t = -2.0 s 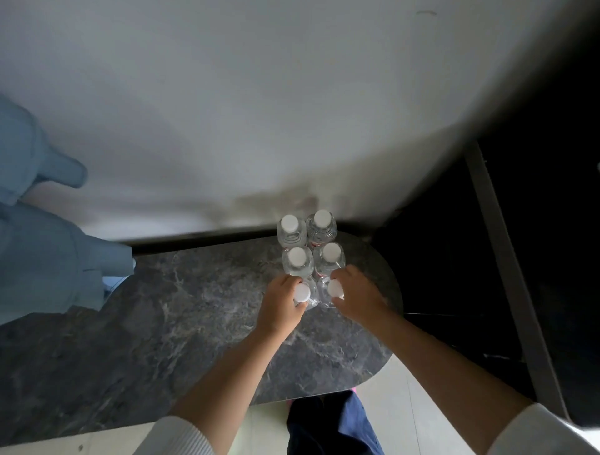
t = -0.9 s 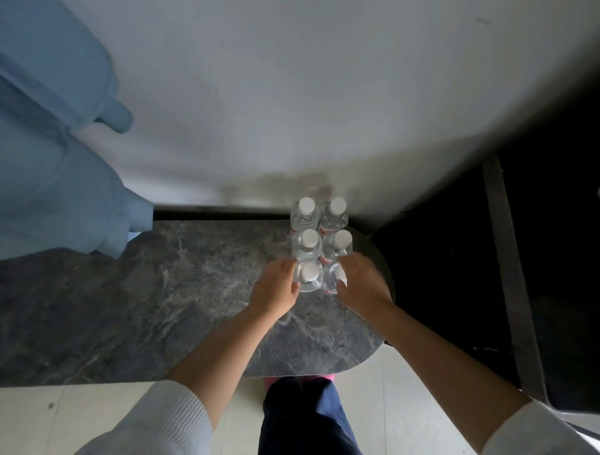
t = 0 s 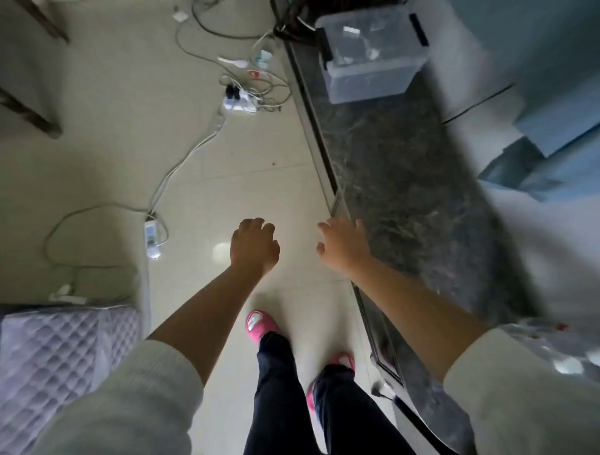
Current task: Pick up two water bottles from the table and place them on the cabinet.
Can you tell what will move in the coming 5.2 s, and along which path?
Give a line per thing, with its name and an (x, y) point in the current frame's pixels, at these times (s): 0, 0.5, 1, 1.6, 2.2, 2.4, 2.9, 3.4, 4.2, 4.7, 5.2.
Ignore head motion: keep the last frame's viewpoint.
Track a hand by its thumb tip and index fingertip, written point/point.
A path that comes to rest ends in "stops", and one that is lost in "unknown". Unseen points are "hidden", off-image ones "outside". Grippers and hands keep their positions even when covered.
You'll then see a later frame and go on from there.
left hand: (271, 238)/(268, 225) (98, 236)/(99, 227) (14, 158)/(14, 155) outside outside outside outside outside outside outside outside
right hand: (319, 241)/(320, 226) (136, 206)/(141, 196) (64, 128)/(73, 126) outside outside outside outside outside outside outside outside

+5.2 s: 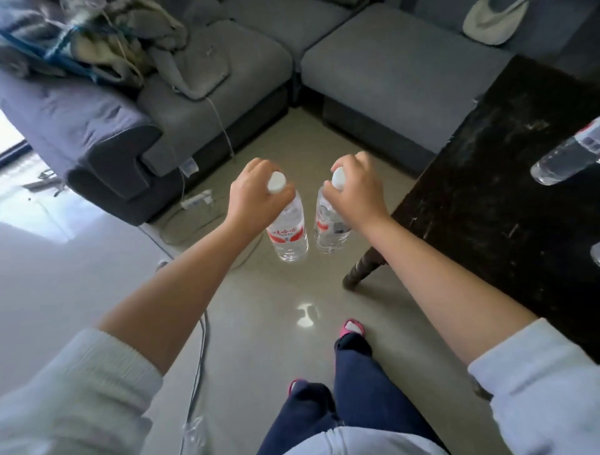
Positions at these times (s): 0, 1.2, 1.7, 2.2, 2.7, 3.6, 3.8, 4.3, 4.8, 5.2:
clear water bottle with red label: (285, 221) outside outside outside outside outside outside outside outside outside
clear water bottle with red label: (332, 214) (64, 303) outside outside outside outside outside outside outside outside
left hand: (289, 180)/(277, 175) outside outside outside outside outside outside outside outside outside
right hand: (330, 178)/(337, 166) outside outside outside outside outside outside outside outside outside

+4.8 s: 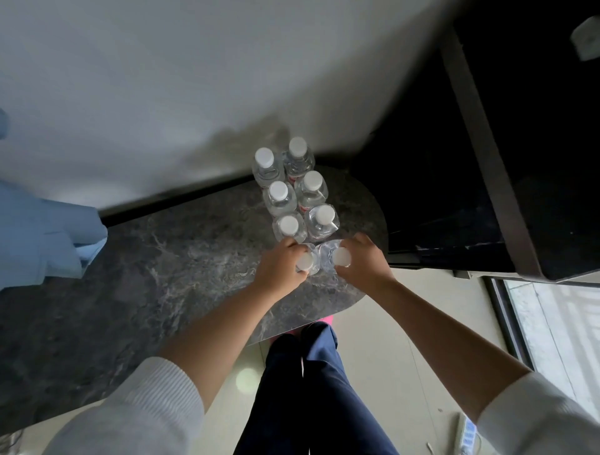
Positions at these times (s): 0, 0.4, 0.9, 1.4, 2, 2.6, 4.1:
left hand: (307, 266)/(307, 244) (304, 265)/(305, 244) (304, 267)/(303, 246) (288, 268)/(288, 243) (115, 361)/(113, 341) outside unknown
right hand: (337, 265)/(340, 246) (331, 258)/(337, 242) (331, 258)/(332, 239) (329, 254)/(332, 229) (185, 292)/(176, 269) outside unknown

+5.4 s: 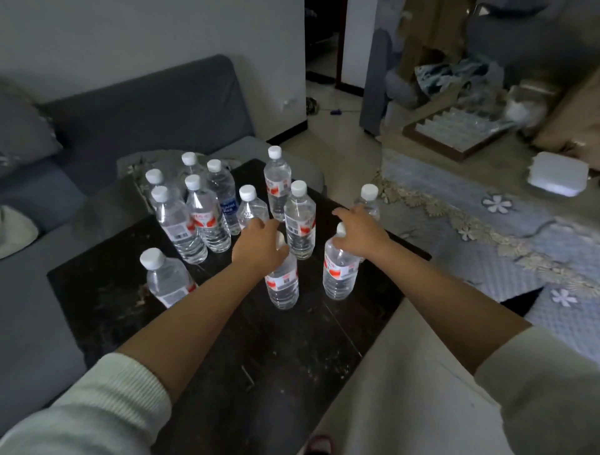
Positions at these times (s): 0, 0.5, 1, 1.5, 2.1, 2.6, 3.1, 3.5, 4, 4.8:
clear water bottle with red label: (280, 274) (279, 263) (326, 275) (456, 352) outside hidden hidden hidden hidden hidden
clear water bottle with red label: (340, 265) (334, 253) (377, 270) (548, 386) hidden hidden hidden hidden hidden hidden
left hand: (288, 245)/(275, 222) (292, 244)/(283, 234) (329, 254)/(322, 248) (453, 324)/(448, 313) outside unknown
right hand: (332, 239)/(333, 209) (334, 247)/(333, 235) (362, 264)/(364, 253) (495, 349)/(496, 329) outside unknown

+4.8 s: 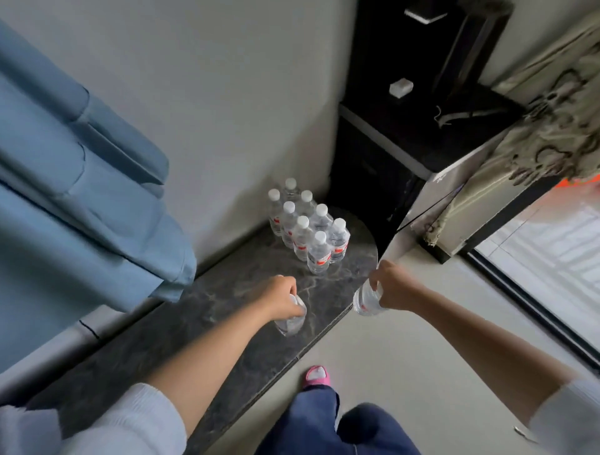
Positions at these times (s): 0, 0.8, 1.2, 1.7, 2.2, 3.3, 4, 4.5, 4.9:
clear water bottle with red label: (290, 314) (357, 244) (370, 203) (332, 186) (324, 192) (320, 196) stops
clear water bottle with red label: (368, 297) (387, 216) (399, 208) (357, 196) (347, 193) (333, 197) (331, 203) (337, 202) (337, 202)
left hand: (298, 307)/(291, 300) (352, 233)/(348, 227) (368, 194)/(364, 189) (335, 175)/(326, 172) (327, 180)/(318, 178) (303, 184)/(302, 183) (301, 214)/(298, 215) stops
right hand: (381, 293)/(366, 289) (394, 218)/(391, 215) (404, 209)/(399, 206) (362, 198)/(358, 200) (353, 196)/(347, 197) (335, 199)/(331, 198) (332, 203)/(329, 197) (318, 186)/(309, 187) (319, 188)/(316, 190)

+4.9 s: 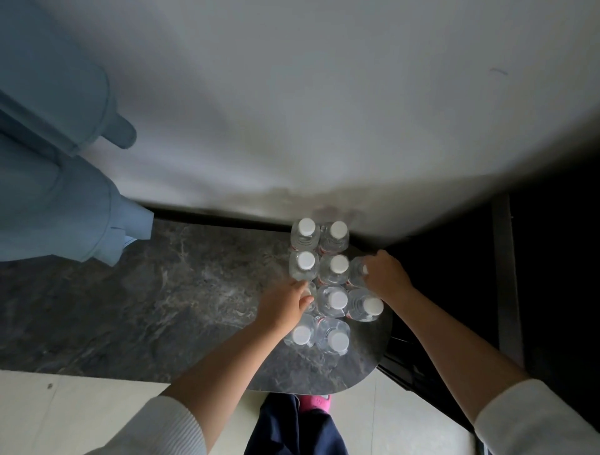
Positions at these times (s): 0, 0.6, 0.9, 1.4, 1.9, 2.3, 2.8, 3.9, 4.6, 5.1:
clear water bottle with red label: (360, 271) (371, 278) (371, 278) hidden hidden hidden hidden hidden hidden hidden
left hand: (312, 290)/(307, 272) (218, 307)/(213, 296) outside unknown
right hand: (365, 268)/(363, 261) (303, 293)/(299, 281) (110, 437)/(114, 415) outside unknown

